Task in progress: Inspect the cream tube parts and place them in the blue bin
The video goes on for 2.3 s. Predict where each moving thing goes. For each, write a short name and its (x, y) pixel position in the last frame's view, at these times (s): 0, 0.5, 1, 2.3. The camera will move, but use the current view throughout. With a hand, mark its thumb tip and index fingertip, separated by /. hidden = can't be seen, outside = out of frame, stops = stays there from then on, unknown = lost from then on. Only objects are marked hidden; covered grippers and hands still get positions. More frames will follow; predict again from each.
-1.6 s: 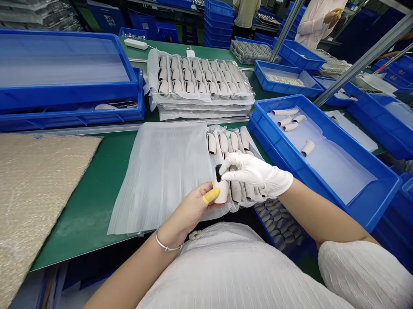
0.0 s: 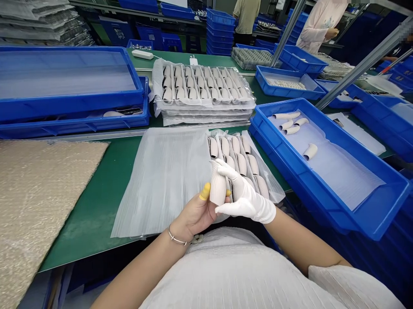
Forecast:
cream tube part: (218, 185) (223, 193) (224, 188) (225, 188)
left hand: (210, 181)/(225, 192) (217, 189)/(225, 192) (224, 189)/(220, 191) (219, 188)/(235, 194)
right hand: (216, 213)/(216, 169) (227, 172)/(229, 156) (234, 167)/(231, 164) (233, 167)/(229, 172)

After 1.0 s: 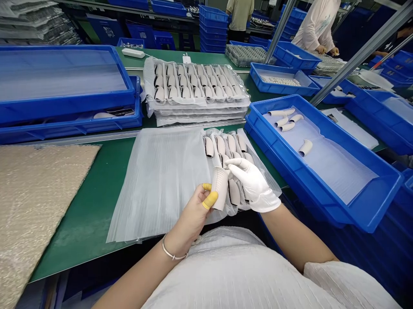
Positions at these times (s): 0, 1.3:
left hand: (219, 190)/(216, 191) (214, 188)/(230, 193)
right hand: (229, 166)/(226, 163) (228, 167)/(224, 172)

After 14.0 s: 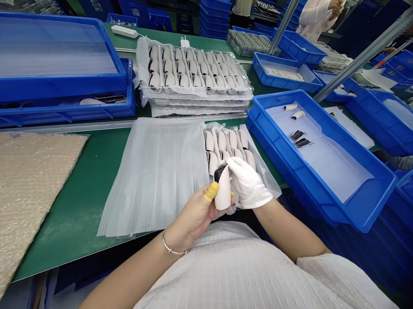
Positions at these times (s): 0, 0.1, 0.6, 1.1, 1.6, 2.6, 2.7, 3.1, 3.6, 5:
left hand: (217, 181)/(228, 190) (217, 181)/(227, 190) (224, 180)/(223, 188) (220, 179)/(222, 192) (232, 194)/(224, 195) (220, 179)/(225, 192) (217, 178)/(226, 193) (208, 180)/(230, 192) (212, 183)/(228, 189) (222, 186)/(219, 189)
right hand: (229, 159)/(224, 164) (228, 159)/(223, 164) (218, 220)/(210, 174) (219, 208)/(212, 172) (218, 214)/(210, 170) (220, 205)/(213, 170) (220, 209)/(215, 168) (220, 219)/(215, 169) (215, 201)/(218, 161) (225, 172)/(225, 171)

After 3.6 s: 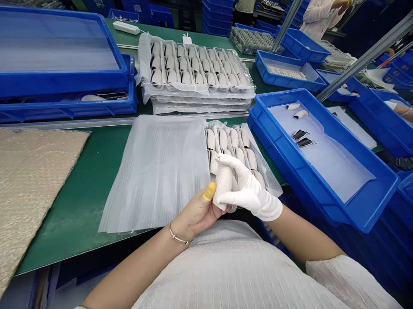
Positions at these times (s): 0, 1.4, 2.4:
left hand: (214, 181)/(230, 188) (224, 184)/(221, 187) (215, 218)/(216, 214)
right hand: (217, 199)/(220, 159) (227, 170)/(227, 169) (213, 181)/(225, 181)

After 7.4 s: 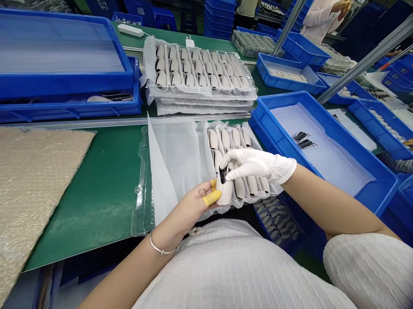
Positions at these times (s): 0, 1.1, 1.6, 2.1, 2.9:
left hand: (227, 191)/(228, 191) (228, 186)/(221, 186) (214, 179)/(228, 189) (211, 180)/(220, 181) (218, 182)/(221, 180)
right hand: (227, 179)/(222, 170) (214, 203)/(208, 172) (216, 213)/(213, 167) (220, 199)/(214, 177) (218, 181)/(220, 160)

